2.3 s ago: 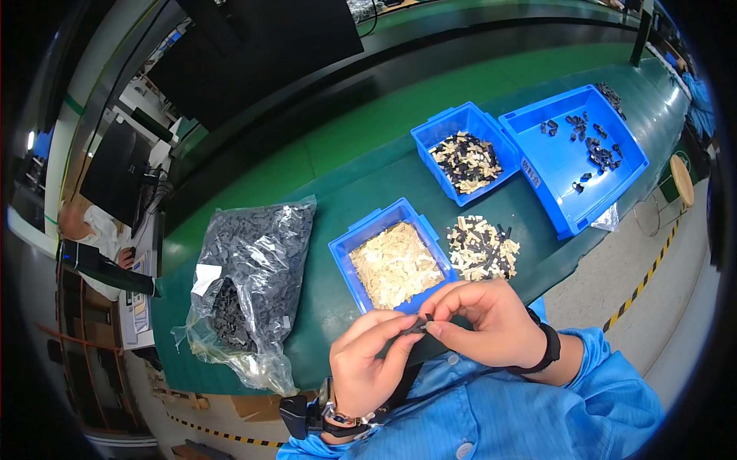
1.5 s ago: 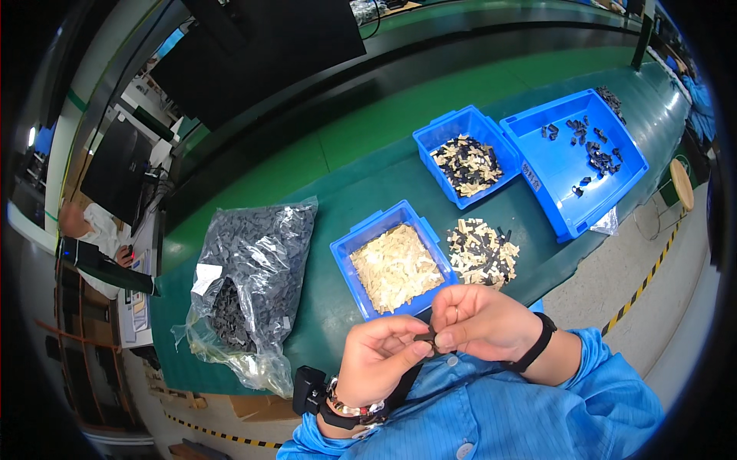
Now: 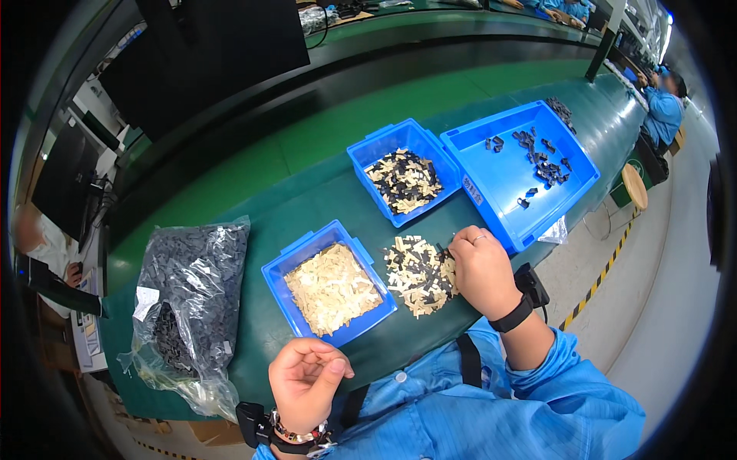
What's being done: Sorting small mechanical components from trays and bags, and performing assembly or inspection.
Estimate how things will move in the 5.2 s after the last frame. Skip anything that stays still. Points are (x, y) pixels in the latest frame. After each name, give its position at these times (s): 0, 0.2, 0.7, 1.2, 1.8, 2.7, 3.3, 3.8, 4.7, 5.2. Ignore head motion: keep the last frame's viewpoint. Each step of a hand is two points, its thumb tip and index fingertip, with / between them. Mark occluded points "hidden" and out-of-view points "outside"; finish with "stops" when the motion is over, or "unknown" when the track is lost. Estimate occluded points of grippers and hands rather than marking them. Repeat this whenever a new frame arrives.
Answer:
small black adhesive strip: hidden hidden hidden hidden hidden (432, 242) (345, 323) (331, 330) (342, 333) (343, 336)
left hand: (339, 360)/(327, 349) (328, 365)/(318, 356) (199, 375)/(192, 375) (183, 362)/(174, 356) (206, 345)/(192, 334) (215, 411)/(203, 409) (346, 335)/(336, 321) (331, 342)/(330, 335) (338, 344)/(332, 340) (342, 345)/(339, 336)
right hand: (458, 259)/(452, 250) (454, 260)/(444, 248) (475, 243)/(467, 230) (467, 256)/(467, 245) (435, 251)/(437, 238) (439, 247)/(433, 238) (356, 323)/(350, 316) (351, 338)/(335, 328) (360, 336)/(345, 330) (353, 339)/(349, 333)

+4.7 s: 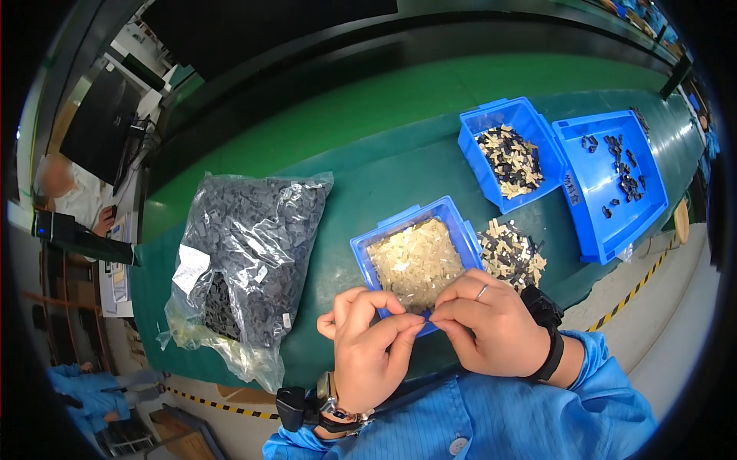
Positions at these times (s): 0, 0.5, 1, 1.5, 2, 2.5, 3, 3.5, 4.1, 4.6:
small black adhesive strip: (427, 319) (430, 324) (426, 324) (449, 304) (427, 352) (433, 342) (460, 324) (430, 345) hidden hidden
small black plastic part: hidden hidden hidden hidden hidden hidden hidden (336, 336) (424, 333) (424, 332)
left hand: (417, 328)/(413, 324) (424, 332)/(425, 322) (417, 327)/(416, 323) (385, 315)/(391, 304) (415, 352)/(422, 361) (428, 356)/(429, 341) (228, 291)/(225, 281) (330, 347)/(320, 335) (412, 341)/(411, 329) (414, 341)/(412, 328)
right hand: (446, 324)/(435, 318) (440, 328)/(440, 324) (442, 330)/(440, 325) (462, 312)/(457, 305) (448, 355)/(438, 356) (440, 342)/(445, 337) (463, 326)/(471, 323) (431, 355)/(436, 346) (436, 340)/(436, 333) (435, 341)/(435, 334)

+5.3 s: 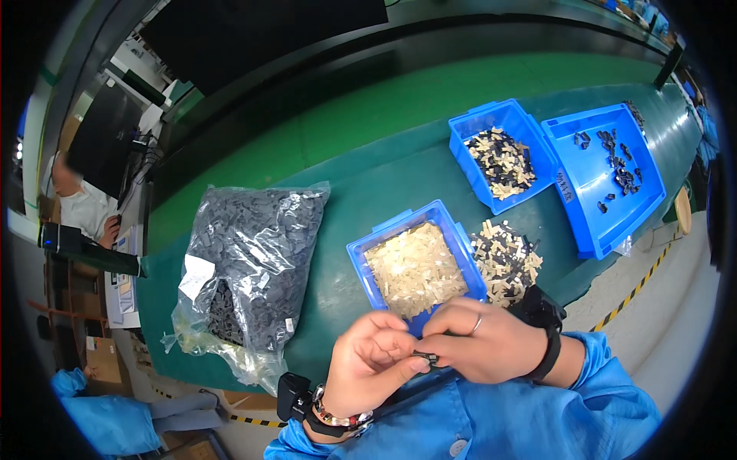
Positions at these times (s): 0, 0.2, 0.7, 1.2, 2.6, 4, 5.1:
small black plastic part: (426, 358) (441, 362) hidden hidden hidden hidden hidden
small black adhesive strip: hidden hidden hidden (514, 253) (441, 345) (429, 341) (413, 332)
left hand: (415, 364)/(407, 331) (423, 372)/(409, 328) (348, 352)/(347, 345) (379, 353)/(374, 339) (428, 345)/(439, 352) (421, 352)/(419, 349) (409, 337)/(407, 336)
right hand: (435, 367)/(422, 353) (448, 357)/(439, 348) (601, 209)/(605, 188) (520, 261)/(521, 255) (455, 354)/(446, 351) (436, 347)/(435, 336) (427, 339)/(425, 332)

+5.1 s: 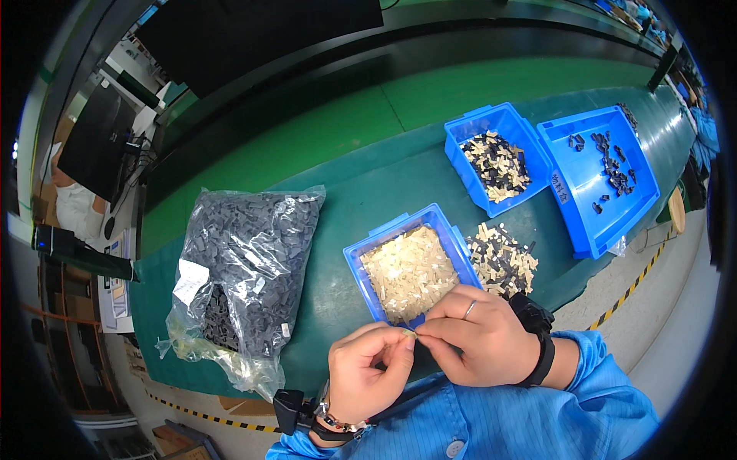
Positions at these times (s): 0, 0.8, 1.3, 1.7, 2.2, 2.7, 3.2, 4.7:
small black adhesive strip: (413, 335) (417, 331) (422, 333) (421, 338) (422, 336) (432, 326) (418, 336) (431, 342)
left hand: (409, 340)/(408, 338) (407, 336)/(409, 336) (411, 341)/(407, 333) (413, 340)/(411, 339) (414, 340)/(410, 338) (378, 318)/(377, 320) (415, 346)/(412, 335) (227, 307)/(222, 295)

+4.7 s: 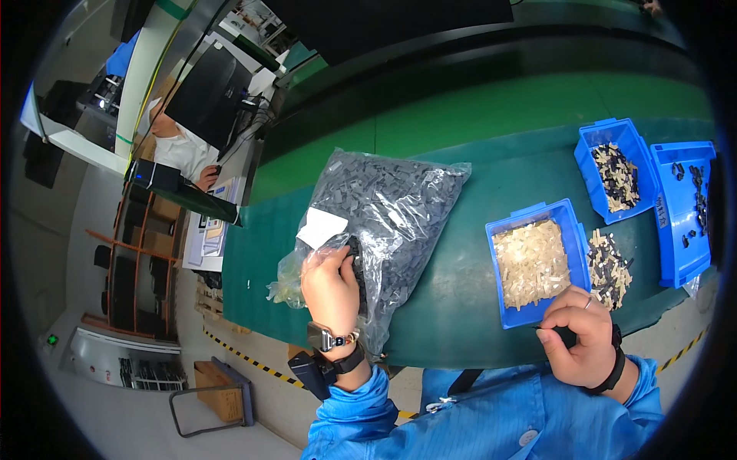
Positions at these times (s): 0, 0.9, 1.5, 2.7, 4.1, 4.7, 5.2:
small black adhesive strip: (538, 328) (556, 296) (564, 299) hidden hidden hidden hidden
small black plastic part: hidden (521, 322) (533, 332) (529, 322) (526, 332) hidden hidden
left hand: (344, 262)/(343, 250) (505, 328)/(516, 311) (518, 341)/(524, 328) (510, 318)/(517, 316) (512, 329)/(519, 324) (511, 317)/(520, 303) (430, 292)/(439, 279)
right hand: (540, 333)/(544, 329) (534, 340)/(555, 296) (537, 341)/(557, 300) (538, 334)/(542, 326) (537, 343)/(536, 324) (532, 322)/(531, 307) unknown

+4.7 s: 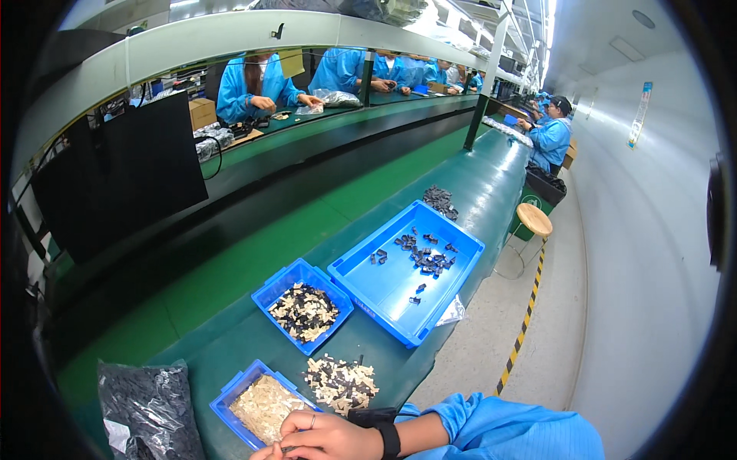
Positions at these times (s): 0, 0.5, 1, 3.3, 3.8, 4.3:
left hand: (280, 456)/(279, 445) outside/(213, 453) outside/(207, 454) unknown
right hand: (295, 453)/(282, 445) (469, 291)/(485, 274) (431, 312)/(427, 300) unknown

